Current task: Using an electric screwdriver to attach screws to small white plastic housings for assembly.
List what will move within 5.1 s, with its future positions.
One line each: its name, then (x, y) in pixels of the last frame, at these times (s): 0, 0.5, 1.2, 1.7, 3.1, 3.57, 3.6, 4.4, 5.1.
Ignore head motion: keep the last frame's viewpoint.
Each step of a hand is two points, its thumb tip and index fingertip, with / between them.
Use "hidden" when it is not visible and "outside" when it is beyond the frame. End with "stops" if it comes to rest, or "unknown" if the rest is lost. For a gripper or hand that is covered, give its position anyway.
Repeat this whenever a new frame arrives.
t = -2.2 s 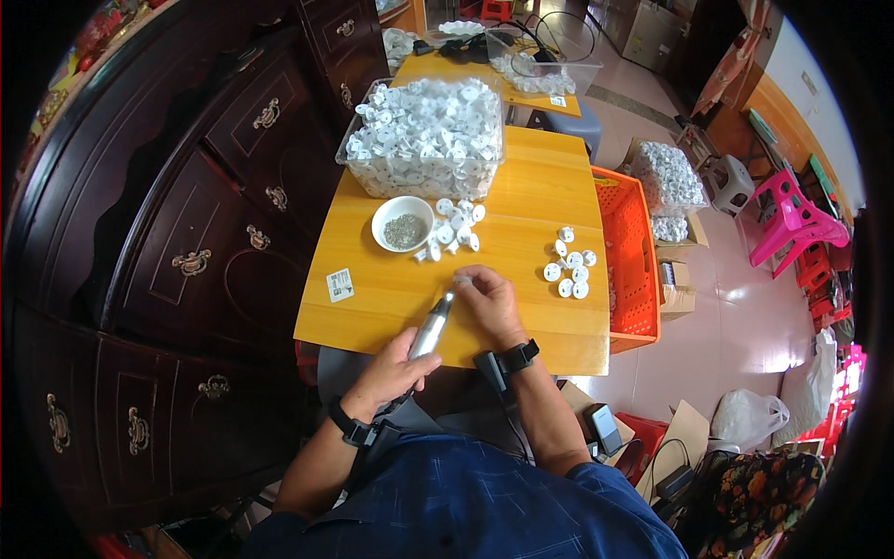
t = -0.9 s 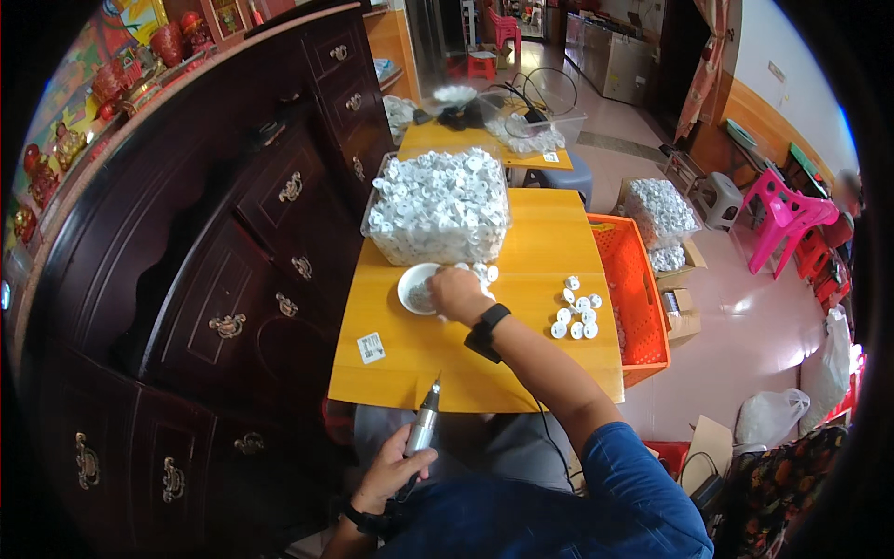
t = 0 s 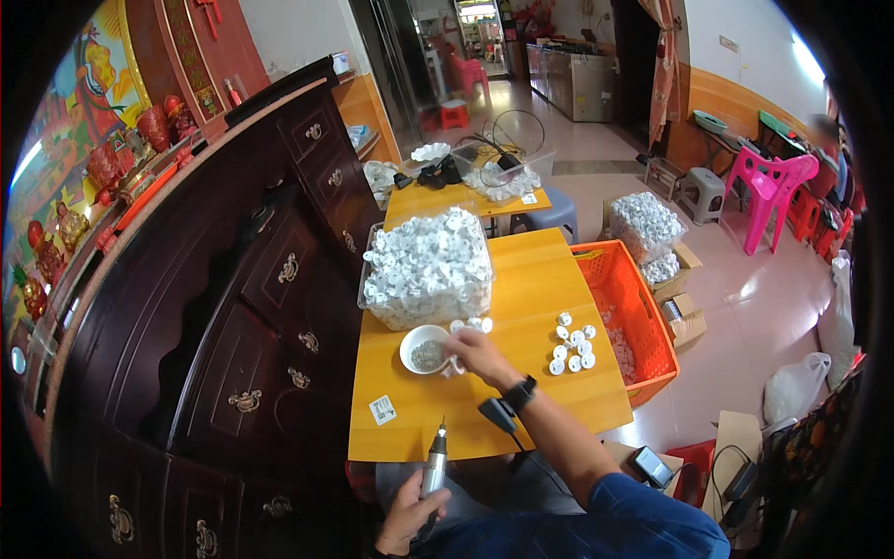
silver electric screwdriver: (434, 470) (455, 462) (455, 462) (452, 466) (451, 466) (453, 464) (454, 464) (448, 457) (458, 455)
white plastic housing: (484, 350) (484, 350) (484, 350) (484, 350) (484, 350) (484, 350) (484, 350) (483, 346) (498, 371)
left hand: (448, 492)/(443, 478) (467, 487)/(462, 469) (467, 486)/(463, 470) (465, 489)/(461, 470) (451, 487)/(463, 474) (472, 485)/(454, 463) (472, 485)/(453, 462) (468, 477)/(456, 455) (477, 474)/(466, 455)
right hand: (445, 342)/(446, 350) (469, 400)/(466, 404) (468, 405)/(466, 410) (467, 405)/(464, 411) (472, 406)/(468, 414) (463, 405)/(462, 415) (463, 405)/(462, 415) (490, 346)/(495, 331) (491, 372)/(495, 363)

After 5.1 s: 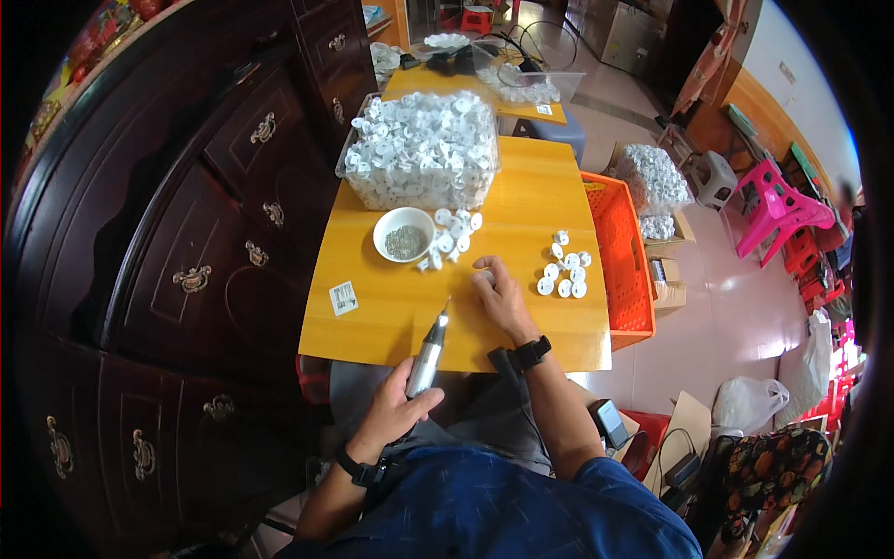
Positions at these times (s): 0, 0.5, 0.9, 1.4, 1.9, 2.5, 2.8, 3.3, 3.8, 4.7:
silver electric screwdriver: (425, 365) (444, 350) (448, 346) (448, 346) (448, 346) (448, 345) (447, 344) (446, 361) (417, 384) (395, 380)
white plastic housing: (483, 277) (482, 287) (480, 288) (480, 289) (479, 288) (479, 290) (479, 290) (486, 287) (509, 274) (547, 252)
left hand: (443, 391)/(432, 366) (461, 377)/(452, 354) (465, 372)/(454, 351) (465, 372)/(455, 352) (465, 371)/(455, 351) (460, 369)/(458, 352) (460, 367)/(458, 353) (450, 380)/(454, 370) (426, 408)/(426, 393) (403, 406)/(398, 396)
right hand: (475, 277)/(481, 268) (478, 285)/(474, 275) (476, 285)/(471, 281) (476, 285)/(473, 284) (475, 286)/(471, 285) (474, 290)/(471, 288) (473, 290)/(471, 286) (481, 287)/(478, 283) (527, 263)/(519, 256) (399, 239)/(400, 236)

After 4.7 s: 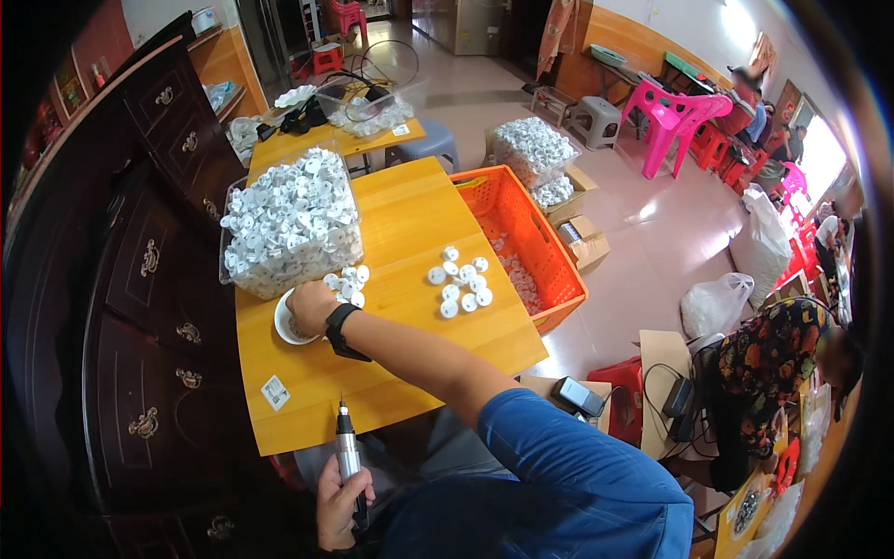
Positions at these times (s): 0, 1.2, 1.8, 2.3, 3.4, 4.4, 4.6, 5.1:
silver electric screwdriver: (348, 451) (367, 445) (363, 441) (361, 445) (354, 437) (373, 418) (374, 413) (375, 408)
white plastic housing: (354, 315) (354, 315) (354, 315) (354, 315) (369, 311) (379, 337) stops
left hand: (365, 472)/(359, 464) (389, 464)/(379, 447) (387, 461)/(377, 443) (381, 463)/(376, 444) (379, 458)/(367, 435) (398, 437)/(386, 421) (398, 430)/(386, 414) (399, 423)/(389, 414)
right hand: (303, 317)/(302, 314) (360, 371)/(359, 370) (357, 367)/(357, 374) (355, 368)/(353, 376) (362, 311)/(365, 304) (374, 342)/(368, 334) stops

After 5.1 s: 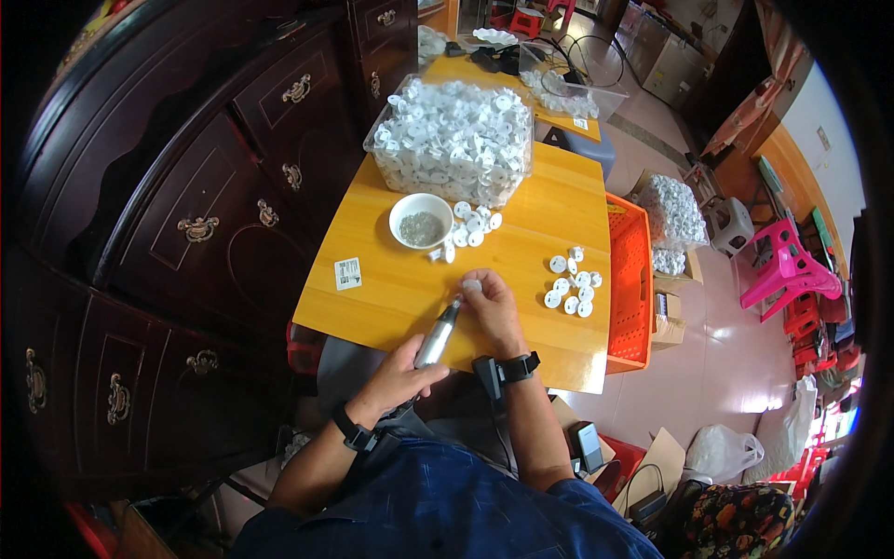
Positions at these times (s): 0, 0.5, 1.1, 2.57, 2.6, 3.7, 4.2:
silver electric screwdriver: (434, 342) (436, 342) (432, 343) (398, 371) (395, 373) (403, 362) (400, 361)
left hand: (448, 369)/(441, 355) (448, 369)/(443, 352) (442, 364)/(436, 358) (406, 400)/(407, 385) (404, 400)/(406, 384) (414, 391)/(412, 376) (405, 389)/(409, 375)
right hand: (465, 284)/(463, 280) (466, 284)/(462, 281) (463, 290)/(463, 283) (426, 236)/(428, 230) (424, 236)/(426, 230) (433, 294)/(428, 304) (434, 291)/(427, 302)

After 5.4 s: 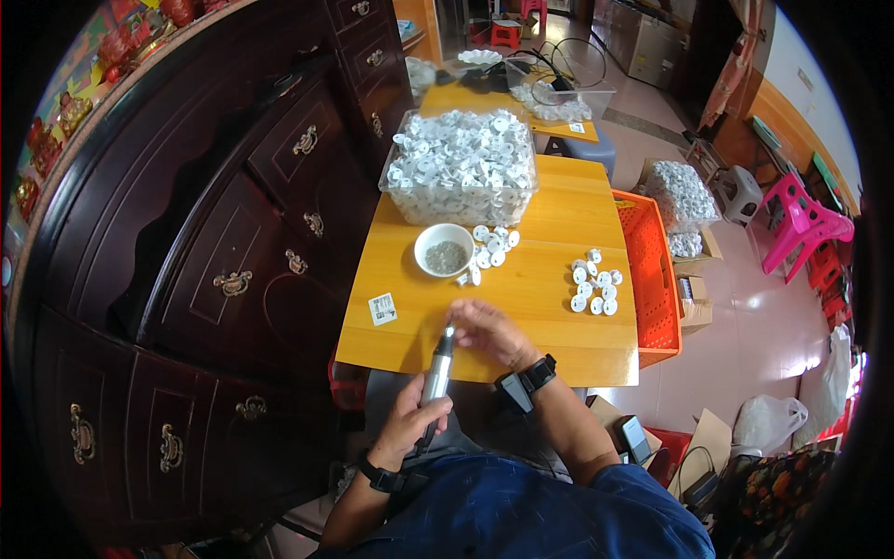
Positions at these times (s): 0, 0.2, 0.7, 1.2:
silver electric screwdriver: (437, 376) (438, 375) (439, 376) (455, 371)
white plastic housing: (474, 275) (474, 275) (474, 278) (493, 301)
left hand: (450, 403)/(449, 385) (450, 402)/(448, 382) (453, 401)/(450, 384) (468, 396)/(463, 383)
right hand: (466, 306)/(455, 309) (476, 283)/(480, 275) (471, 285)/(480, 275) (488, 303)/(487, 293)

